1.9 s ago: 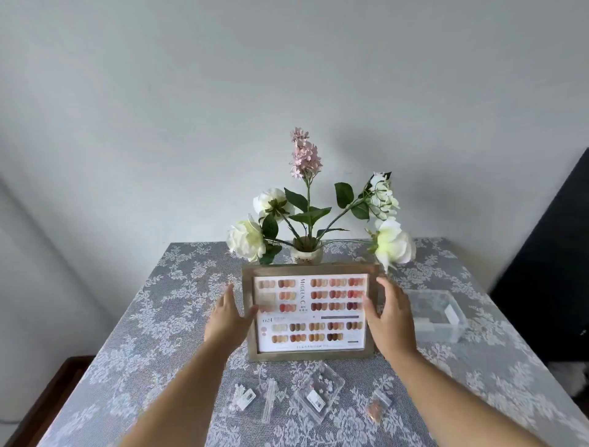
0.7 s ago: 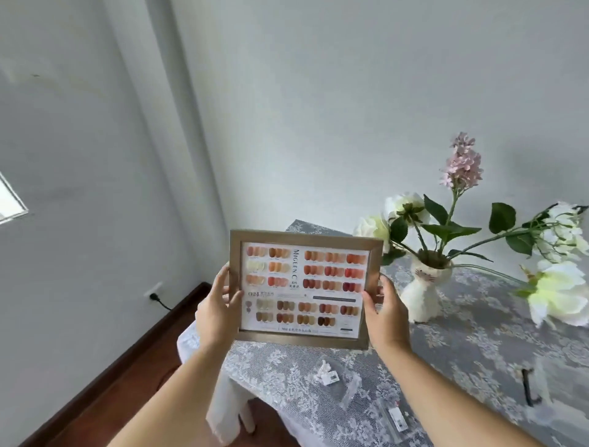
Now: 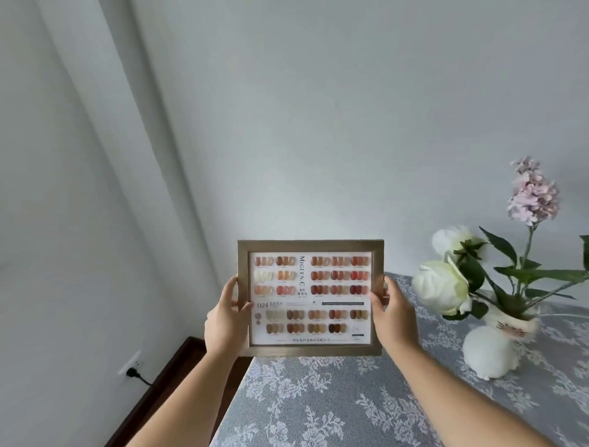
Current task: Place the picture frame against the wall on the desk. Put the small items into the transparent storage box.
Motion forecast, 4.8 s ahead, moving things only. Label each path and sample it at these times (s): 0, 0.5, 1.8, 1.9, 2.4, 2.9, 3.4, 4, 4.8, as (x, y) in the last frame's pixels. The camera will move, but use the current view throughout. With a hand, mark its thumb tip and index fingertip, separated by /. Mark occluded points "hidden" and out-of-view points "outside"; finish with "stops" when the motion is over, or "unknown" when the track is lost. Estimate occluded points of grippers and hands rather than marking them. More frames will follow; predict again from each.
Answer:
gold picture frame with nail color chart: (310, 298) (332, 259) (347, 256) stops
left hand: (251, 299)/(238, 274) (286, 258)/(280, 239) (307, 256)/(302, 239) (307, 257)/(302, 239) (302, 261)/(294, 243) (347, 360)/(338, 328) outside/(436, 441) outside outside
right hand: (371, 294)/(379, 280) (380, 260)/(390, 250) (389, 266)/(403, 255) (389, 267)/(402, 255) (377, 279)/(392, 262) (420, 371)/(422, 342) outside outside outside

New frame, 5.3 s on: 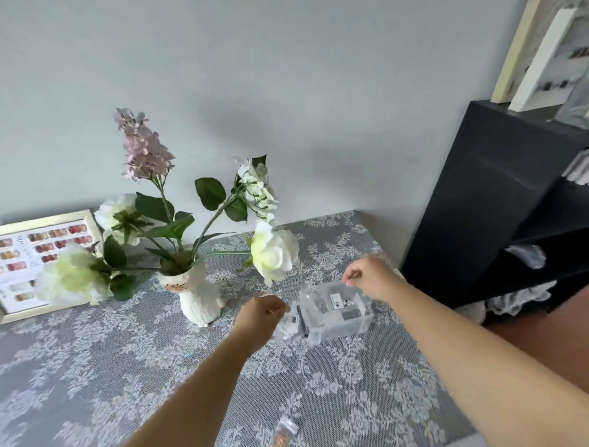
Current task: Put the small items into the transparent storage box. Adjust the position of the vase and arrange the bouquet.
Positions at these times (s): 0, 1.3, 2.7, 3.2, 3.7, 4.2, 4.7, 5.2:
small clear bag of white pieces: (289, 323) (330, 317) hidden hidden hidden hidden hidden hidden
tiny clear bag of peach pieces: (284, 432) hidden (288, 422) (320, 309) (326, 320) stops
bouquet of white and pink artificial flowers: (173, 221) (173, 221) (173, 221) (173, 221) (173, 221) (173, 221) (173, 221) (188, 221)
left hand: (281, 309)/(286, 309) (328, 290)/(331, 294) (286, 409)/(286, 406) (312, 301)/(312, 302) (318, 305)/(317, 296) (237, 328)/(229, 311) (193, 317)/(172, 289) (195, 315)/(187, 293)
right hand: (350, 281)/(346, 286) (360, 317)/(349, 276) (337, 333)/(324, 278) (352, 327)/(343, 276) (353, 325)/(344, 277) (267, 330)/(266, 297) (210, 312)/(219, 280) (200, 312)/(213, 284)

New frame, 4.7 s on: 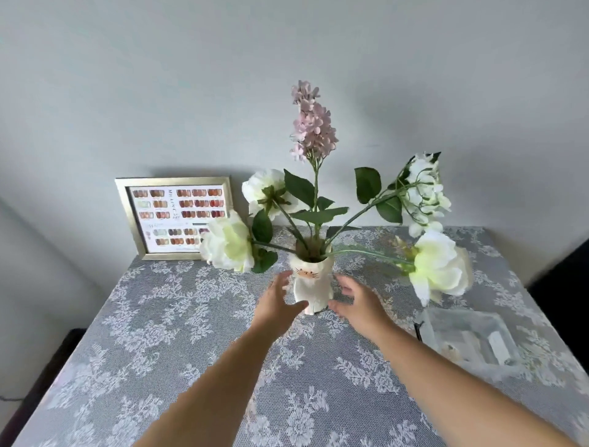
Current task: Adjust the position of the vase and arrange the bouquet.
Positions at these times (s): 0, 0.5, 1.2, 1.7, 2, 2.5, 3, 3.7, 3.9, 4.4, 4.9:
white cat-shaped vase: (312, 284) (309, 279) (311, 230) (311, 226) stops
bouquet of white and pink artificial flowers: (320, 207) (321, 208) (320, 171) (318, 175) (319, 174) (317, 165) (318, 166) (315, 165) (313, 166) (313, 171) (314, 172)
left hand: (308, 304)/(291, 271) (306, 301)/(298, 276) (311, 253)/(303, 233) (311, 253)/(299, 232) (311, 252)/(299, 230) (302, 248)/(299, 236) (275, 198)/(248, 167) (272, 200)/(260, 184) (279, 198)/(272, 183) (297, 207)/(289, 191) (295, 204)/(289, 186)
right hand: (327, 305)/(336, 274) (311, 300)/(323, 275) (314, 255)/(322, 233) (314, 252)/(320, 230) (316, 249)/(324, 226) (331, 243)/(331, 234) (382, 182)/(406, 155) (359, 186)/(371, 154) (334, 194)/(343, 159) (327, 208)/(327, 175) (334, 198)/(339, 172)

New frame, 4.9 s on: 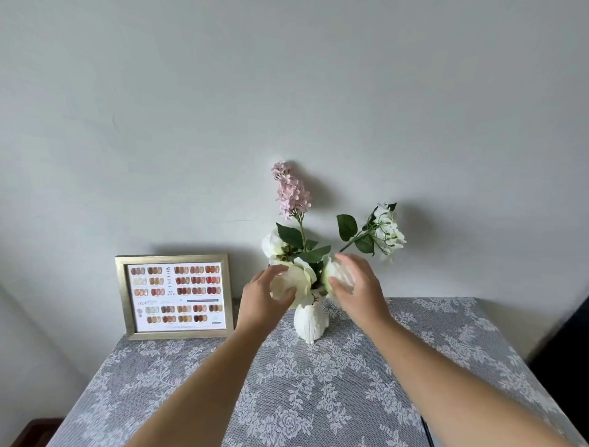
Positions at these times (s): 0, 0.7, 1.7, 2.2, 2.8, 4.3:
left hand: (295, 287)/(288, 270) (270, 253)/(260, 241) (272, 253)/(258, 248) (294, 269)/(274, 263) (320, 288)/(307, 256) (320, 286)/(304, 260)
right hand: (332, 280)/(336, 255) (325, 280)/(331, 260) (321, 278)/(324, 257) (321, 284)/(324, 255) (317, 280)/(321, 259) (327, 236)/(330, 226)

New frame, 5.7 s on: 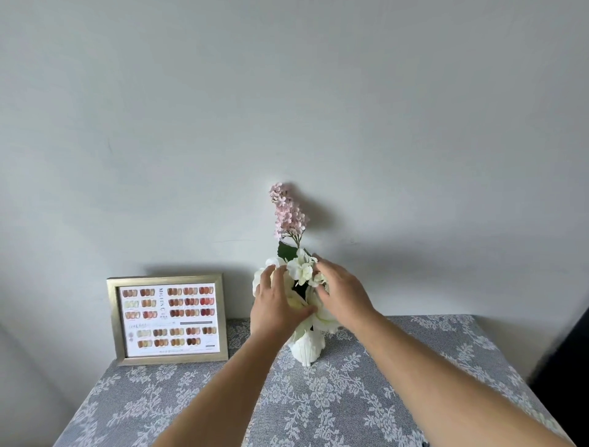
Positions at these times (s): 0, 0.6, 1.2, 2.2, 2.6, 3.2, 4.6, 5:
bouquet of white and pink artificial flowers: (298, 273) (301, 274) (300, 277) (301, 275) (305, 277) (304, 286) (303, 283) (299, 284)
left hand: (315, 306)/(283, 265) (317, 305)/(287, 264) (318, 312)/(287, 266) (296, 314)/(274, 266) (299, 306)/(273, 265) (301, 300)/(273, 265) (300, 304)/(266, 264) (297, 323)/(275, 270)
right hand: (318, 285)/(313, 262) (323, 283)/(329, 256) (313, 289)/(315, 262) (288, 245)/(297, 242) (297, 256)/(305, 253) (314, 272)/(311, 275) (328, 260)/(330, 247) (323, 281)/(328, 258)

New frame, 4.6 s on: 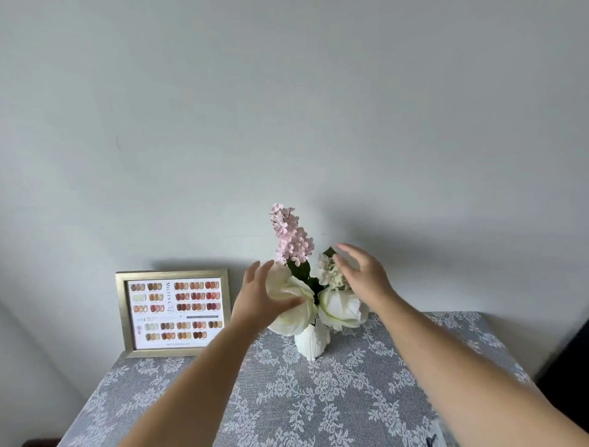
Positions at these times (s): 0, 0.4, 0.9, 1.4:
left hand: (305, 299)/(272, 259) (303, 318)/(280, 266) (311, 317)/(285, 264) (302, 331)/(281, 276)
right hand: (333, 256)/(335, 243) (328, 277)/(333, 253) (328, 281)/(337, 255) (328, 298)/(346, 269)

